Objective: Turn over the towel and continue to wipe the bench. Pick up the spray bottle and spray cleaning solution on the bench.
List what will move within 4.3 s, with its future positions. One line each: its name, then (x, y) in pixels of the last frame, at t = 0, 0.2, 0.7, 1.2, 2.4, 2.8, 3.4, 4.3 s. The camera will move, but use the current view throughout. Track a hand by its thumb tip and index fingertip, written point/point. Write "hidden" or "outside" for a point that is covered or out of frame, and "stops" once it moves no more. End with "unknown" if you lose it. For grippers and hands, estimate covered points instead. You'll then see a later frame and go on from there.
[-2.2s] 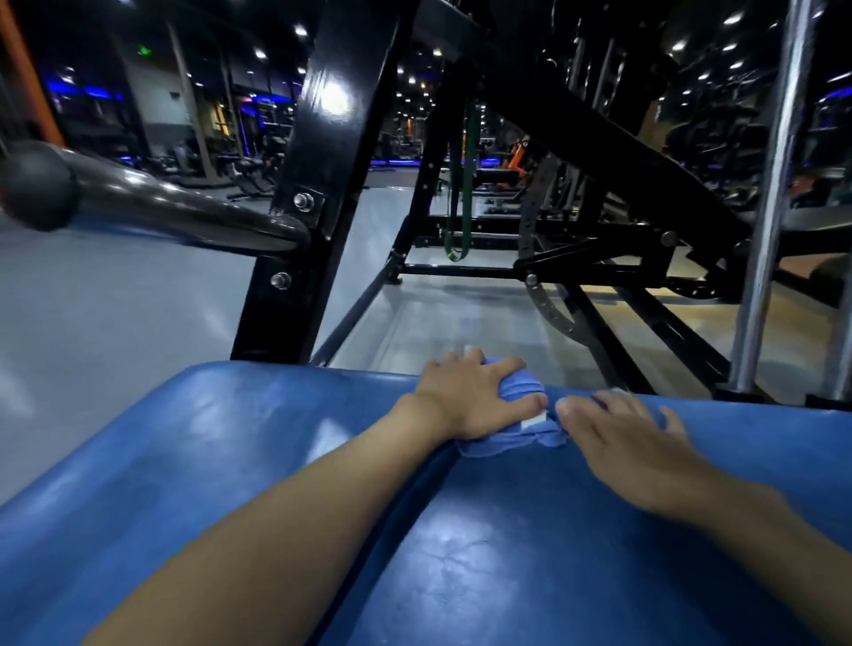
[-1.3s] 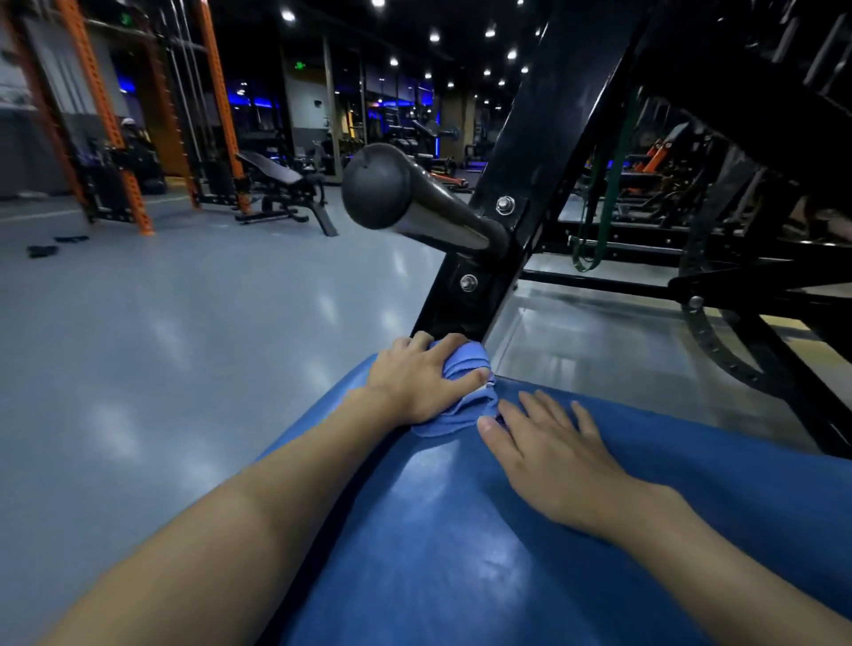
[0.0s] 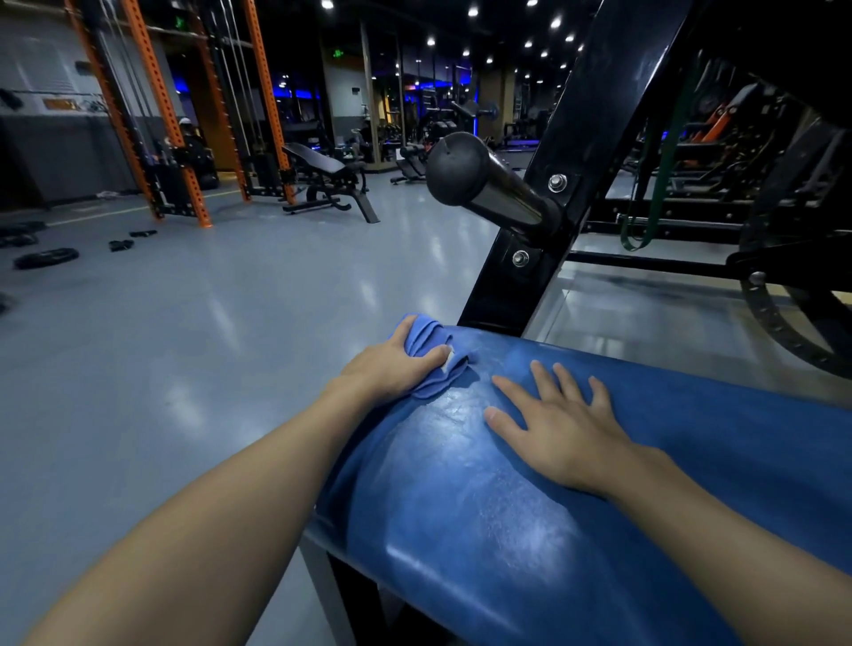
blue towel: (431, 357) (410, 377) (368, 431) (493, 475) hidden hidden hidden hidden
left hand: (449, 350)/(429, 323) (428, 367)/(412, 347) (393, 423)/(368, 372) (523, 505)/(494, 405) unknown
right hand: (490, 408)/(496, 374) (491, 408)/(497, 373) (502, 445)/(501, 411) (538, 410)/(551, 472) unknown

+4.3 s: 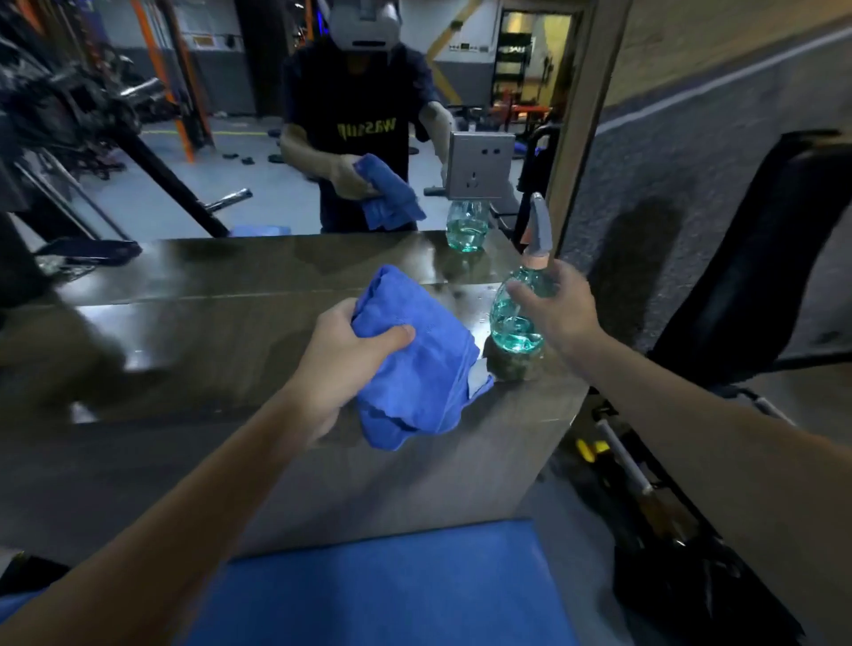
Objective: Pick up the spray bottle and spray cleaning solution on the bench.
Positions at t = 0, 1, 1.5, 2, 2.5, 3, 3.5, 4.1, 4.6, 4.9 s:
blue towel: (415, 360) (432, 583) (415, 628) (425, 643) outside outside outside outside outside outside
clear green spray bottle: (523, 296) (588, 645) outside outside outside outside outside outside outside outside
left hand: (408, 328)/(399, 315) (437, 577)/(437, 549) outside/(427, 631) outside/(435, 605) outside/(372, 612) outside/(318, 633) outside outside outside outside
right hand: (503, 277)/(535, 268) (567, 574)/(578, 540) outside outside outside outside outside outside outside outside

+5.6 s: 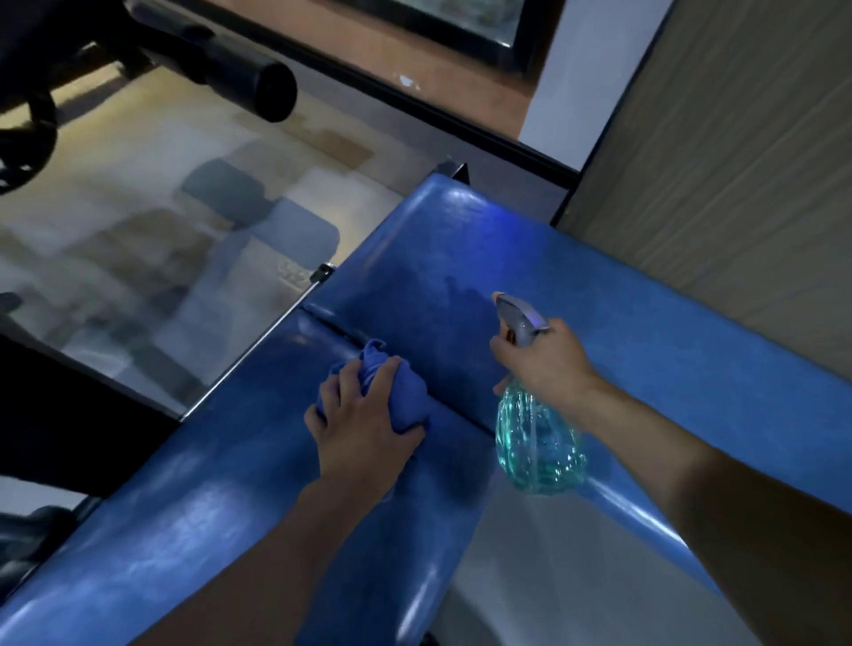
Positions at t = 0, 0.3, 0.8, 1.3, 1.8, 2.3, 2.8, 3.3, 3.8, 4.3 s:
blue towel: (383, 400) (361, 414) (301, 525) outside outside outside outside hidden hidden hidden
clear green spray bottle: (535, 416) (511, 385) (513, 531) outside outside outside outside outside hidden hidden
left hand: (421, 420)/(392, 355) (400, 429)/(361, 368) (347, 519)/(285, 471) (277, 640)/(210, 584) outside outside outside outside unknown
right hand: (499, 345)/(508, 353) (454, 321)/(471, 334) (443, 468)/(462, 482) (387, 609)/(396, 623) outside outside outside unknown

